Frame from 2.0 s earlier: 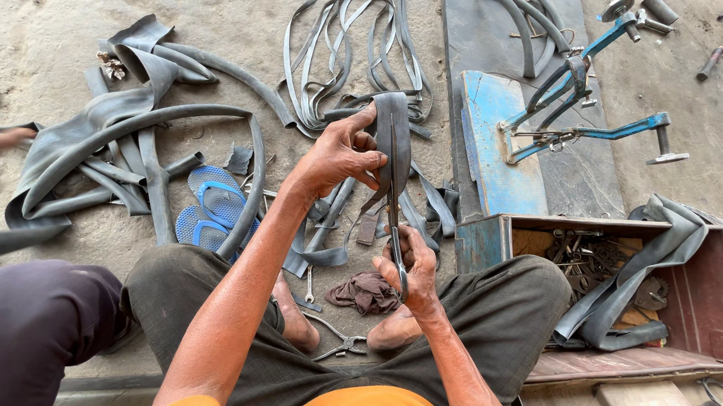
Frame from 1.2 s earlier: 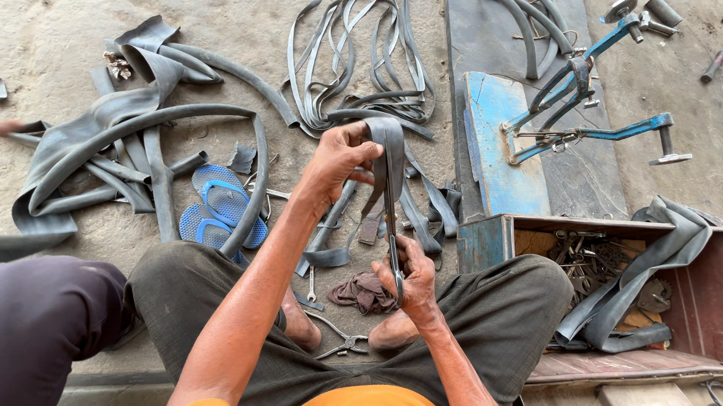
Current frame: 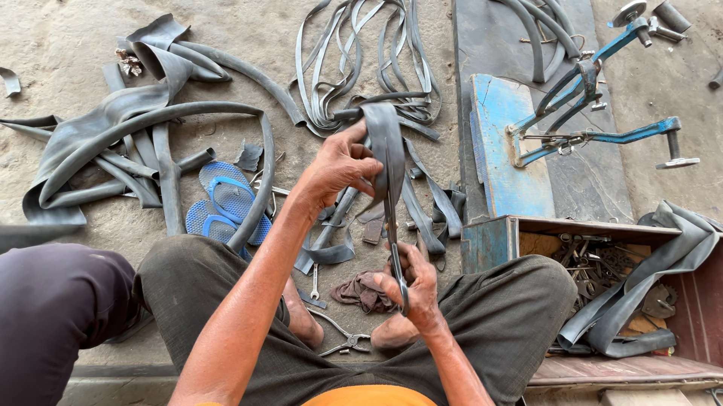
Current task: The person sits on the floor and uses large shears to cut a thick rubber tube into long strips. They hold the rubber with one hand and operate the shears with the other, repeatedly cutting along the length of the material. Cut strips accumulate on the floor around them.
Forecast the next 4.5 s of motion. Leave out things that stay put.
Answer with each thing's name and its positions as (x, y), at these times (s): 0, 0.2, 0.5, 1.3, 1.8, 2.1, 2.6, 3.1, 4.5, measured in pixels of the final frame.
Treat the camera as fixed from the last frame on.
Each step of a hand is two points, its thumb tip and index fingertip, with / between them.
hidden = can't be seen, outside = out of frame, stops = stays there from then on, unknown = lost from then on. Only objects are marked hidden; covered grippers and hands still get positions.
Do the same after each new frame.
large metal shears: (392, 228) (393, 221) (393, 221) (394, 220) (397, 216) (397, 219) (392, 220) (395, 215) (395, 211)
right hand: (376, 277)/(388, 244) (378, 270)/(389, 236) (379, 267)/(388, 235) (377, 266)/(389, 235) (382, 258)/(392, 229) (382, 260)/(393, 232) (377, 267)/(389, 236) (379, 261)/(389, 232) (382, 256)/(392, 229)

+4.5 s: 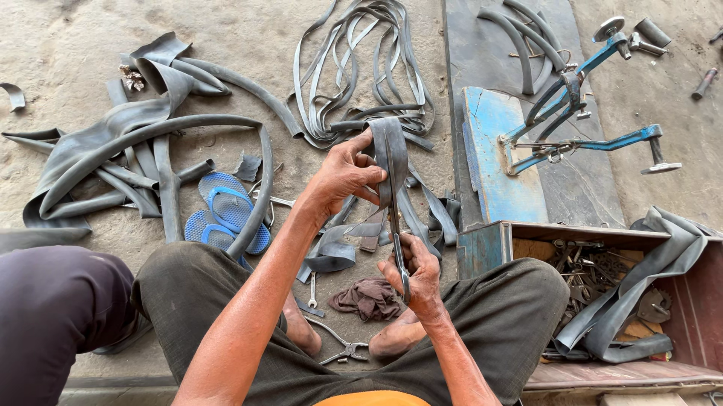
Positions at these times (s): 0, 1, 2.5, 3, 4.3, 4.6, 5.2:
large metal shears: (394, 220) (394, 219) (391, 204) (388, 207) (393, 207) (390, 212) (388, 206)
long grey rubber tube strip: (390, 156) (390, 151) (386, 139) (381, 129) (388, 140) stops
left hand: (384, 174)/(381, 129) (384, 167)/(384, 130) (378, 139)/(385, 118) (375, 141)/(362, 97) (382, 166)/(384, 115) (378, 148)/(380, 125) (380, 157)/(385, 123)
right hand: (382, 264)/(391, 238) (380, 262)/(390, 232) (374, 249)/(386, 221) (374, 253)/(386, 225) (377, 251)/(390, 223) (375, 257)/(388, 230) (370, 252)/(384, 221)

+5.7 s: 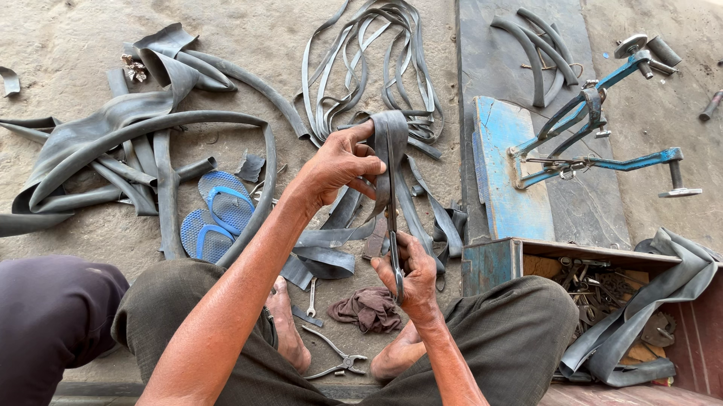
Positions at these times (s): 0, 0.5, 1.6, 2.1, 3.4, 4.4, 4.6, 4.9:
large metal shears: (392, 217) (385, 230) (390, 213) (388, 213) (387, 218) (379, 223) (383, 214) (386, 208)
long grey rubber tube strip: (390, 149) (382, 141) (387, 144) (385, 140) (384, 140) (372, 133) (381, 136) (383, 137)
left hand: (382, 164)/(390, 134) (377, 150)/(382, 124) (382, 160)/(389, 131) (380, 161)/(387, 123) (379, 157)/(387, 119) (365, 142)/(368, 113) (373, 151)/(377, 114) (378, 154)/(383, 113)
right hand: (375, 262)/(390, 233) (367, 277)/(382, 247) (371, 259)/(385, 226) (372, 258)/(386, 229) (370, 265)/(383, 233) (363, 271)/(378, 241) (366, 262)/(381, 229) (369, 256)/(382, 224)

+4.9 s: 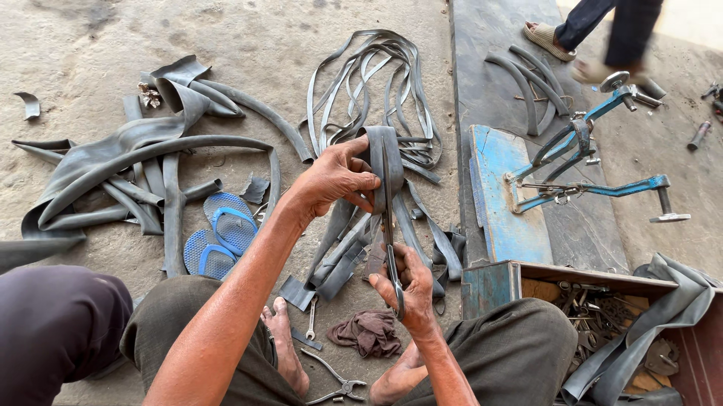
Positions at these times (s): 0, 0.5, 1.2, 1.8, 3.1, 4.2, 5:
large metal shears: (389, 231) (383, 241) (389, 237) (384, 242) (387, 237) (389, 236) (380, 247)
left hand: (381, 179)/(385, 141) (372, 165)/(376, 149) (381, 177)/(389, 145) (372, 168)/(377, 156) (379, 187)/(382, 149) (379, 193)/(388, 157) (366, 174)/(371, 147)
right hand: (372, 279)/(385, 247) (370, 286)/(383, 258) (373, 283)/(385, 249) (371, 289)/(386, 259) (371, 283)/(386, 253) (373, 282)/(385, 252) (364, 294)/(378, 263)

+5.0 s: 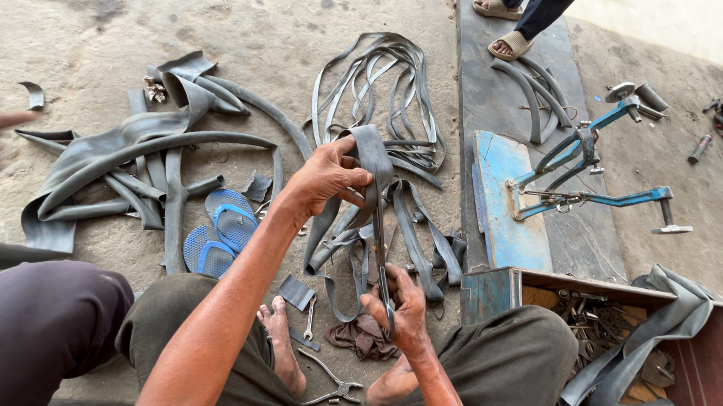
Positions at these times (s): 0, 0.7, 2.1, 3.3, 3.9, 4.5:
long grey rubber tube strip: (375, 164) (389, 174) (388, 173) (387, 177) (379, 178) (385, 175)
left hand: (370, 177)/(376, 151) (384, 195)/(393, 162) (382, 190)/(376, 150) (383, 192)/(388, 162) (372, 181)/(379, 162) (380, 191)/(385, 158)
right hand: (362, 297)/(377, 266) (374, 286)/(388, 256) (370, 286)/(384, 257) (368, 288)/(383, 258) (366, 294)/(379, 266) (368, 292)/(384, 260)

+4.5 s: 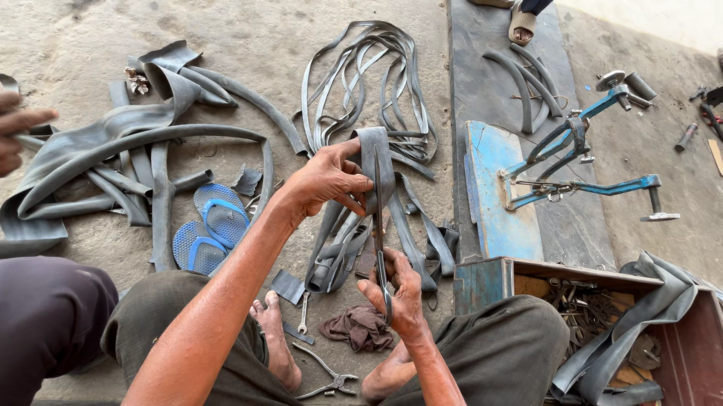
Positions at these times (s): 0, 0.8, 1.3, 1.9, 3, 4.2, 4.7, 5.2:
left hand: (371, 182)/(376, 148) (360, 162)/(366, 143) (374, 182)/(379, 151) (369, 185)/(376, 152) (369, 180)/(371, 144) (364, 172)/(371, 151) (360, 167)/(366, 148) (365, 173)/(370, 143)

